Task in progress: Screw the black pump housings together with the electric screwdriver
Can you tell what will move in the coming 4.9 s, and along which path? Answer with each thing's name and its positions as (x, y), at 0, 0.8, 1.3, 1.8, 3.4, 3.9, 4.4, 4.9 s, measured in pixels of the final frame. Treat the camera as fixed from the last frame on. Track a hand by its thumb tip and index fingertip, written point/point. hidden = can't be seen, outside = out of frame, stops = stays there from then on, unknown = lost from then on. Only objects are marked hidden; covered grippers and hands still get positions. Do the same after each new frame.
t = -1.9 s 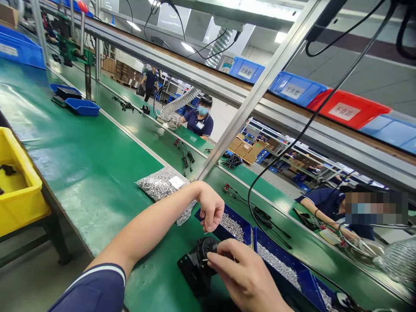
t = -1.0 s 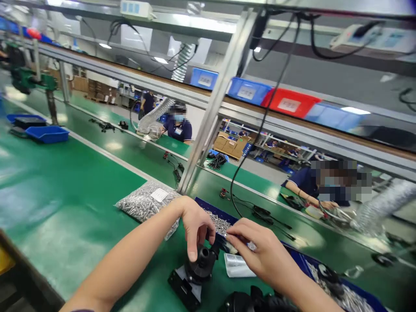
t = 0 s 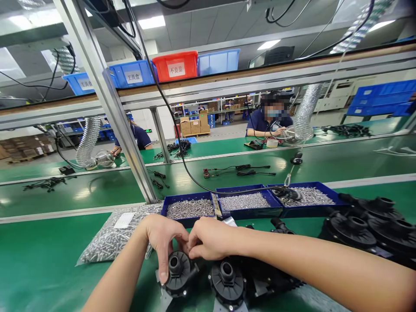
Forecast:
black electric screwdriver: (286, 193) (286, 193) (286, 193) (286, 193) hidden hidden (352, 182) (350, 185)
black pump housing: (178, 273) (171, 253) (167, 235) stops
black pump housing: (228, 283) (203, 274) (202, 244) stops
black pump housing: (261, 279) (257, 253) (270, 262) hidden hidden hidden hidden (229, 240)
black pump housing: (287, 270) (287, 270) (287, 270) (287, 270) hidden hidden (319, 265) (325, 265)
left hand: (153, 290)/(189, 265) (162, 268)/(185, 230) (239, 269)/(262, 251) unknown
right hand: (192, 258)/(189, 257) (210, 289)/(197, 241) (311, 168)/(307, 149) (364, 161)/(350, 142) unknown

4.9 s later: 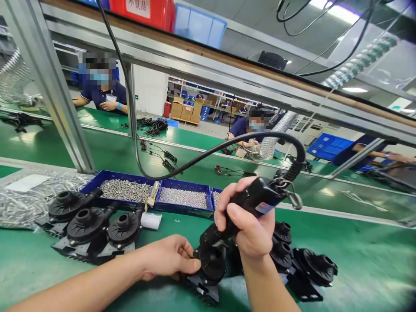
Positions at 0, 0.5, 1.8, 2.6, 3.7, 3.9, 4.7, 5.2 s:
black electric screwdriver: (244, 206) (220, 210) (222, 213) (219, 209) (222, 194) (223, 192) (223, 202) (222, 203)
black pump housing: (209, 267) (209, 267) hidden (205, 253) (205, 253) (206, 252) (201, 252) (199, 253)
right hand: (227, 203)/(238, 192) (204, 208)/(213, 197) (203, 217)/(212, 203) (199, 212)/(202, 196) unknown

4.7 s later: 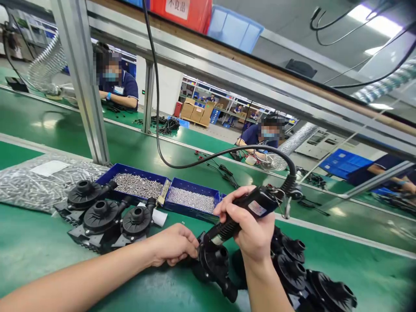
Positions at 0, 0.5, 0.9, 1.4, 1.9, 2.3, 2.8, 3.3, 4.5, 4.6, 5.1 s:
black electric screwdriver: (246, 212) (245, 213) (238, 214) (238, 218) (238, 213) (241, 214) (242, 214) (244, 217) (249, 228) (248, 228) (242, 227)
black pump housing: (213, 260) (213, 261) (212, 261) (214, 266) (217, 272) (217, 272) (211, 269) (219, 270) stops
left hand: (195, 256)/(197, 249) (197, 256)/(198, 252) (195, 256)/(197, 249) (196, 256)/(199, 249) (179, 235)/(185, 219) (182, 237)/(184, 242) (192, 253)/(195, 260) (200, 266)/(195, 267) (211, 279)/(200, 259) (211, 279)/(200, 259) (213, 275)/(200, 259)
right hand: (228, 202)/(237, 198) (230, 204)/(240, 200) (222, 204)/(230, 199) (219, 208)/(227, 203) (220, 199)/(228, 198) (223, 206)/(228, 199) (226, 204)/(232, 199) (223, 210)/(232, 208) (235, 219)/(241, 212) (233, 219)/(238, 212) (224, 227)/(231, 219)

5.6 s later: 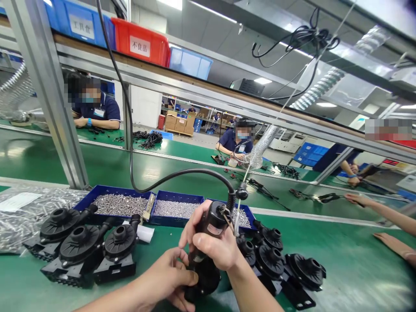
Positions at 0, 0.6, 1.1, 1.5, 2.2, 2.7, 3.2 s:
black electric screwdriver: (211, 227) (217, 210) (220, 207) (217, 211) (215, 212) (219, 212) (213, 217)
black pump housing: (205, 277) (200, 265) (200, 265) (200, 265) (200, 264) (200, 267) (203, 269)
left hand: (197, 278)/(189, 264) (166, 244)/(169, 233) (172, 248)/(174, 260) (176, 248)/(176, 258) (197, 268)/(181, 270) (199, 265)/(184, 266) (201, 262)/(187, 265)
right hand: (193, 239)/(196, 223) (201, 202)/(208, 200) (205, 199)/(212, 200) (204, 199)/(209, 199) (201, 200)/(206, 203) (209, 199)/(214, 199) (200, 207)/(206, 203)

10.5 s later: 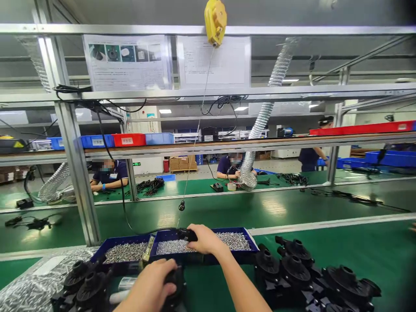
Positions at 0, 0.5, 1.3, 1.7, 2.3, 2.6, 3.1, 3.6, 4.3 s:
black electric screwdriver: (187, 234) (220, 206) (210, 208) (194, 220) (192, 230) (194, 221) (191, 227) (185, 232) (178, 233)
black pump housing: (170, 286) (186, 281) (186, 281) (186, 281) (186, 281) (184, 283) (179, 278) (183, 280) (181, 278)
left hand: (168, 287)/(176, 274) (189, 256)/(189, 241) (185, 249)/(188, 248) (180, 289)/(182, 289) (185, 293)/(183, 293) (188, 293)/(184, 292) (184, 296)/(186, 290) (194, 293)/(188, 287) (189, 290)/(186, 287)
right hand: (187, 223)/(192, 219) (208, 203)/(217, 203) (201, 205)/(208, 202) (188, 214)/(194, 209) (182, 225)/(189, 222) (188, 215)/(193, 210) (184, 220)/(189, 215) (177, 226)/(182, 220) (181, 225)/(177, 220)

